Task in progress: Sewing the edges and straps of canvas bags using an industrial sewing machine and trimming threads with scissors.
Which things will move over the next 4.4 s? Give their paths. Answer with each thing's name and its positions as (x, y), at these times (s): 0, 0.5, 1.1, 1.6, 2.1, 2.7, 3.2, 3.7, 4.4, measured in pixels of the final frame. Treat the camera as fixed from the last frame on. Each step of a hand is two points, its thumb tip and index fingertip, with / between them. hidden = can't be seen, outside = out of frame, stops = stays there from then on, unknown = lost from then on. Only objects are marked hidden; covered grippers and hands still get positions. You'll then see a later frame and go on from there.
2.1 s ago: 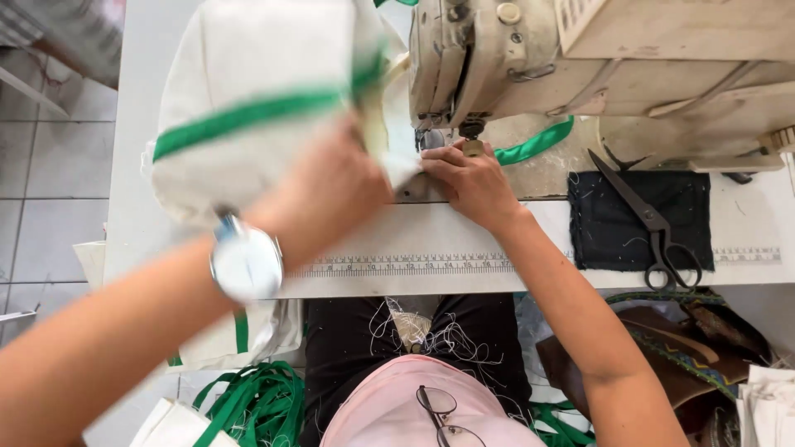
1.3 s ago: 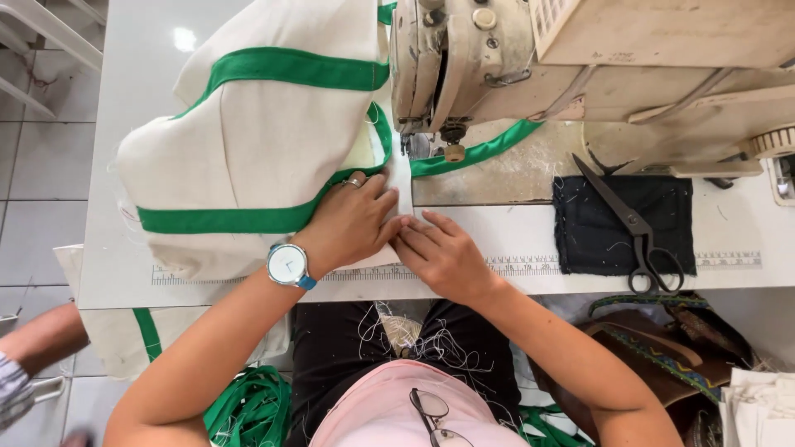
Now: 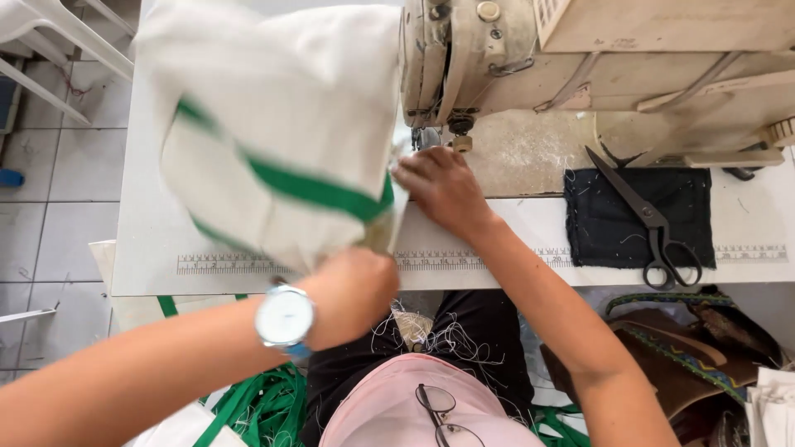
white canvas bag with green straps: (283, 137) (291, 146) (285, 141) (284, 108) (293, 103) (276, 165) (275, 176) (270, 160) (270, 113)
left hand: (368, 296)/(362, 305) (415, 189)/(393, 155) (411, 203)/(399, 196) (399, 151)/(397, 142) (255, 42)/(271, 27) (413, 275)/(384, 280) (413, 323)/(411, 323) (425, 234)/(410, 211) (410, 176)/(398, 170)
right hand: (403, 182)/(395, 172) (397, 245)/(394, 243) (408, 230)/(399, 227) (401, 183)/(397, 182) (406, 170)/(408, 176) (413, 214)/(407, 196) (415, 236)/(423, 223) (420, 237)/(416, 225) (408, 194)/(407, 187)

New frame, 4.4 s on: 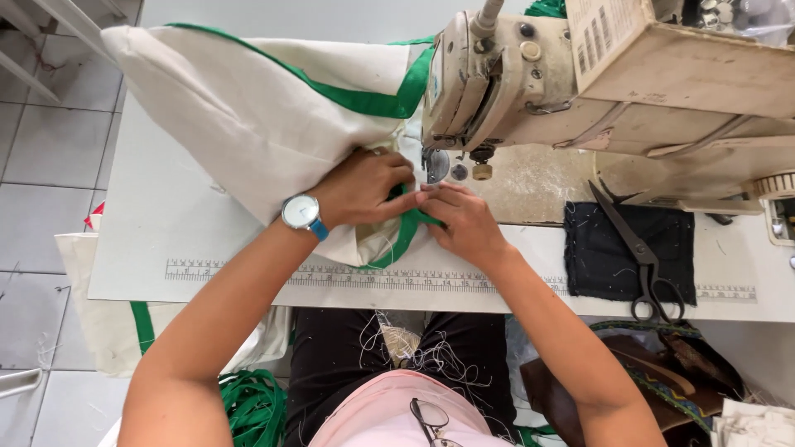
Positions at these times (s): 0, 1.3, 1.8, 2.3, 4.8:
white canvas bag with green straps: (286, 124) (284, 126) (281, 131) (277, 98) (232, 146)
left hand: (423, 200)/(409, 191) (411, 235)/(421, 213) (412, 249)/(422, 207) (406, 216)/(414, 186) (357, 270)/(368, 233)
right hand: (417, 216)/(417, 209) (434, 221)/(427, 209) (434, 222)/(429, 215) (530, 215)/(528, 198) unknown

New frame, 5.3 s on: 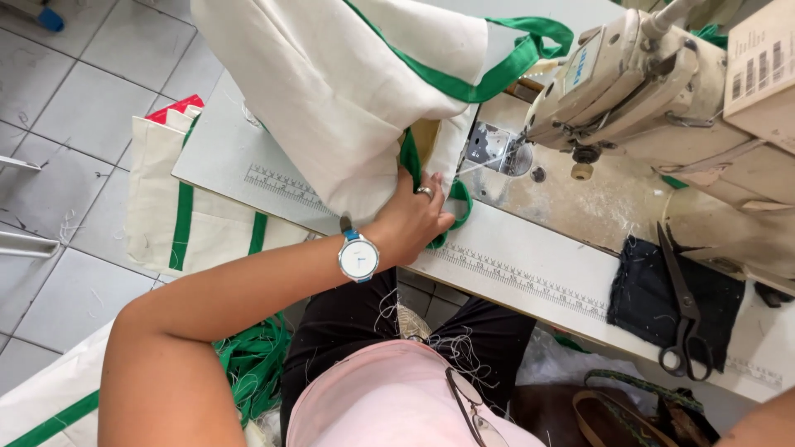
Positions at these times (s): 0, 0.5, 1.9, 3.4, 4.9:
white canvas bag with green straps: (348, 93) (355, 93) (336, 81) (339, 67) (330, 72)
large black scissors: (686, 304) (686, 304) (580, 287) (531, 228) (626, 291)
left hand: (419, 233)/(434, 213) (415, 249)/(432, 217) (444, 159)/(448, 171) (467, 162)/(456, 159) (492, 192)/(497, 195)

